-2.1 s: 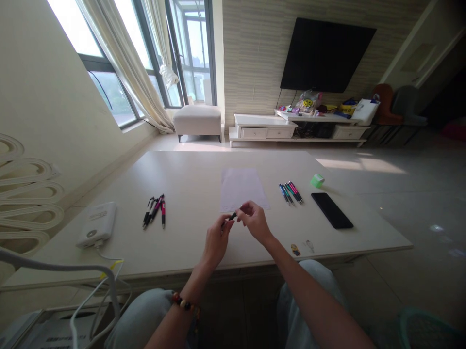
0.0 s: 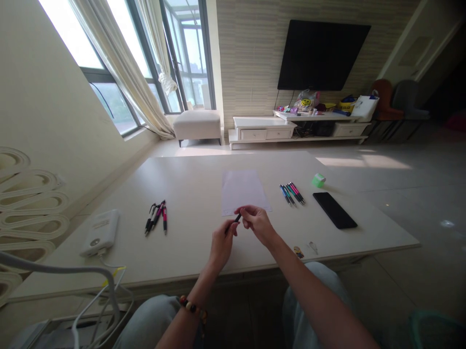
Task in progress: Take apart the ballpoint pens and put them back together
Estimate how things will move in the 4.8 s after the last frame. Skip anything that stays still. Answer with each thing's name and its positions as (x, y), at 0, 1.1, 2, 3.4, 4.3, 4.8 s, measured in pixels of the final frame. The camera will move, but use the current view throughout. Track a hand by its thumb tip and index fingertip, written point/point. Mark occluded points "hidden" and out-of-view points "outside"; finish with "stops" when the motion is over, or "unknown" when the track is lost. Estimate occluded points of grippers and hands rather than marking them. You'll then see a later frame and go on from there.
white pen with black grip: (235, 220) (224, 223) (275, 205) (261, 196) (262, 192) (251, 207)
left hand: (237, 225)/(240, 226) (224, 217)/(229, 220) (249, 232)/(250, 234) (251, 232)/(246, 216) (251, 231)/(246, 216) (261, 235)/(264, 240)
right hand: (241, 211)/(239, 212) (239, 216)/(236, 209) (289, 188)/(288, 197) (252, 198)/(250, 202) (254, 196)/(254, 192) (248, 214)/(248, 198)

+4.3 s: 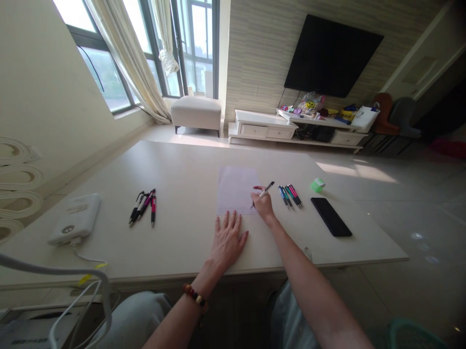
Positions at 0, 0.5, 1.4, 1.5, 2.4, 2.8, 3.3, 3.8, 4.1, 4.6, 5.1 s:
white pen with black grip: (264, 192) (250, 206) (276, 192) (277, 193) stops
pink pen (barrel): (153, 207) (153, 207) (153, 207) (153, 207) (226, 212) (229, 224) (224, 227) stops
black grip section of pink pen: (153, 219) (153, 219) (153, 219) (153, 219) hidden hidden (235, 230) (236, 224) (236, 226) (237, 225) (238, 221)
left hand: (246, 232)/(242, 216) (259, 238)/(260, 243) (245, 232)/(246, 233) (233, 227)/(233, 230) (233, 230)/(232, 236) (227, 228)/(233, 226) (214, 230)/(224, 233) (216, 226)/(223, 226) (220, 226)/(224, 226) (215, 232)/(228, 228) (218, 231)/(229, 227)
right hand: (253, 195)/(252, 190) (246, 214)/(247, 197) (279, 199)/(280, 198) (279, 199)/(280, 198) (227, 220)/(222, 227) (235, 224)/(232, 238) (230, 233)/(228, 238) (232, 226)/(231, 228) (232, 224)/(230, 227) (234, 224)/(232, 225) (235, 223)/(235, 222)

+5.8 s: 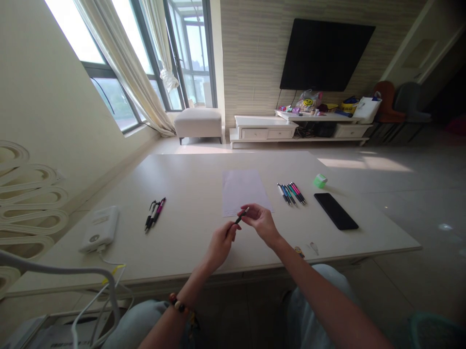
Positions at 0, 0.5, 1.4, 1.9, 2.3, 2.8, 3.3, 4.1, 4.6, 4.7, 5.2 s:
pink pen (barrel): (232, 228) (236, 230) (235, 236) (234, 236) (235, 236) (233, 233) (245, 220) (232, 218) (233, 233) (234, 234) (238, 245)
black grip section of pink pen: (241, 217) (246, 214) (256, 217) (256, 217) (256, 217) (256, 217) (253, 216) (258, 218) (259, 219) (260, 219) (256, 225)
thin pen refill: hidden (241, 222) (240, 220) (239, 220) (240, 220) (237, 218) (247, 206) (234, 204) (235, 216) (236, 216) (258, 210)
left hand: (237, 227)/(241, 231) (240, 226)/(244, 231) (241, 227)/(242, 234) (242, 230)/(242, 236) (242, 229)/(242, 236) (238, 224)/(241, 229) (249, 212)/(251, 218) (236, 209)/(238, 215) (236, 222)/(238, 229) (238, 223)/(240, 231) (242, 228)/(246, 230)
right hand: (241, 218)/(242, 211) (249, 210)/(249, 200) (306, 233)/(302, 238) (343, 245)/(344, 248) (322, 234)/(324, 232) (290, 213)/(289, 214) (254, 215)/(251, 215) (255, 219)/(253, 219) (257, 219)/(257, 219) (256, 217)/(256, 219) (255, 209)/(256, 210)

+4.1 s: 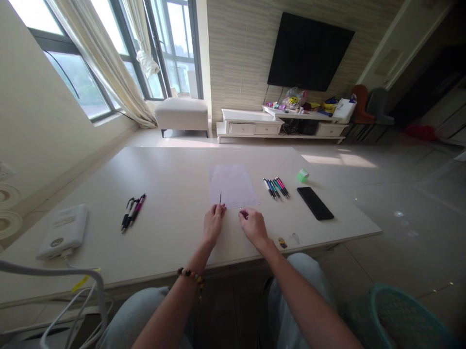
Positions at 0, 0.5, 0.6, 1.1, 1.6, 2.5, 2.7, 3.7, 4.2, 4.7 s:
pink pen (barrel): (218, 214) (219, 229) (220, 229) (224, 241) (214, 233) (217, 224) (217, 224) (217, 216) (227, 222) (225, 222)
black grip section of pink pen: (244, 213) (244, 214) (245, 215) (239, 222) stops
thin pen refill: (220, 200) (221, 212) (222, 211) (244, 205) (233, 220) (233, 220) (233, 220) (234, 205) (242, 199) (233, 212)
left hand: (222, 204)/(225, 210) (222, 218)/(225, 225) (224, 219)/(226, 227) (228, 224)/(232, 225) (218, 218)/(217, 218) (236, 347)/(241, 347) (245, 311)/(244, 305) (220, 218)/(219, 218) (230, 224)/(229, 224) (227, 224)/(227, 223)
right hand: (241, 214)/(239, 214) (243, 214)/(244, 214) (242, 212)/(242, 214) (242, 204)/(242, 205) (247, 209)/(246, 211) (250, 341)/(247, 343) outside (233, 215)/(235, 217) (237, 207)/(237, 209) (231, 211)/(231, 215)

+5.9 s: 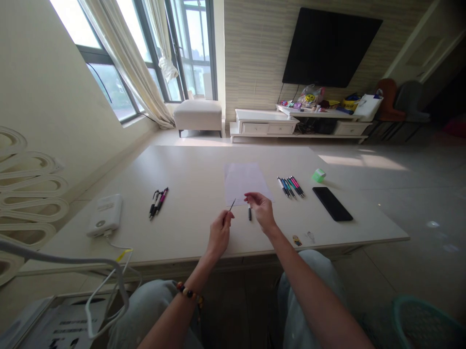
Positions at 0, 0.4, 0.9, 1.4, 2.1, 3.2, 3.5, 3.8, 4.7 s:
pink pen (barrel): (226, 218) (233, 220) (233, 220) (231, 218) (233, 219) stops
black grip section of pink pen: (250, 213) (250, 213) (250, 213) (250, 213) (251, 198) (239, 210) (241, 211) stops
thin pen refill: (232, 206) (239, 209) (239, 209) (237, 207) (241, 208) hidden hidden hidden hidden
left hand: (232, 214)/(234, 221) (238, 217)/(239, 224) (238, 217)/(240, 224) (235, 215)/(238, 219) (237, 217)/(239, 222) (238, 217)/(239, 219) (238, 218)/(240, 217) (238, 217)/(240, 217) (241, 217)/(243, 216)
right hand: (249, 196)/(246, 195) (247, 198)/(246, 197) (246, 199)/(246, 198) (244, 204)/(246, 205) (255, 195)/(253, 196) (243, 208)/(240, 206) (246, 205)/(244, 207) (244, 207)/(245, 210) (247, 205)/(243, 204)

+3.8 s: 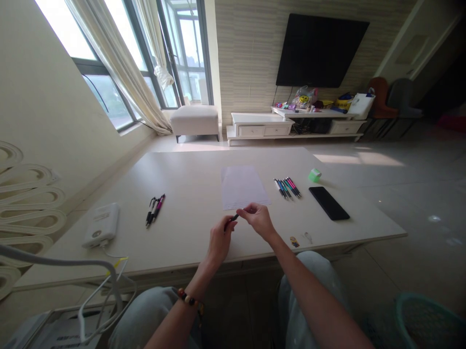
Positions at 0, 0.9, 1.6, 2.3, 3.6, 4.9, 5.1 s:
pink pen (barrel): (229, 223) (232, 222) (235, 221) (256, 204) (273, 195) (266, 191) (265, 185)
black grip section of pink pen: (236, 217) (239, 216) (242, 216) (247, 208) (265, 198) (256, 194) (262, 197)
left hand: (234, 222)/(236, 221) (237, 222)/(239, 220) (243, 221)/(245, 225) (247, 219)/(252, 218) (256, 231)/(260, 228) (246, 221)/(243, 208) (245, 220)/(243, 208)
right hand: (239, 212)/(241, 214) (242, 209)/(239, 209) (243, 208)/(239, 210) (255, 200)/(252, 204) (277, 183)/(269, 192) (255, 192)/(252, 195) (257, 189)/(263, 178)

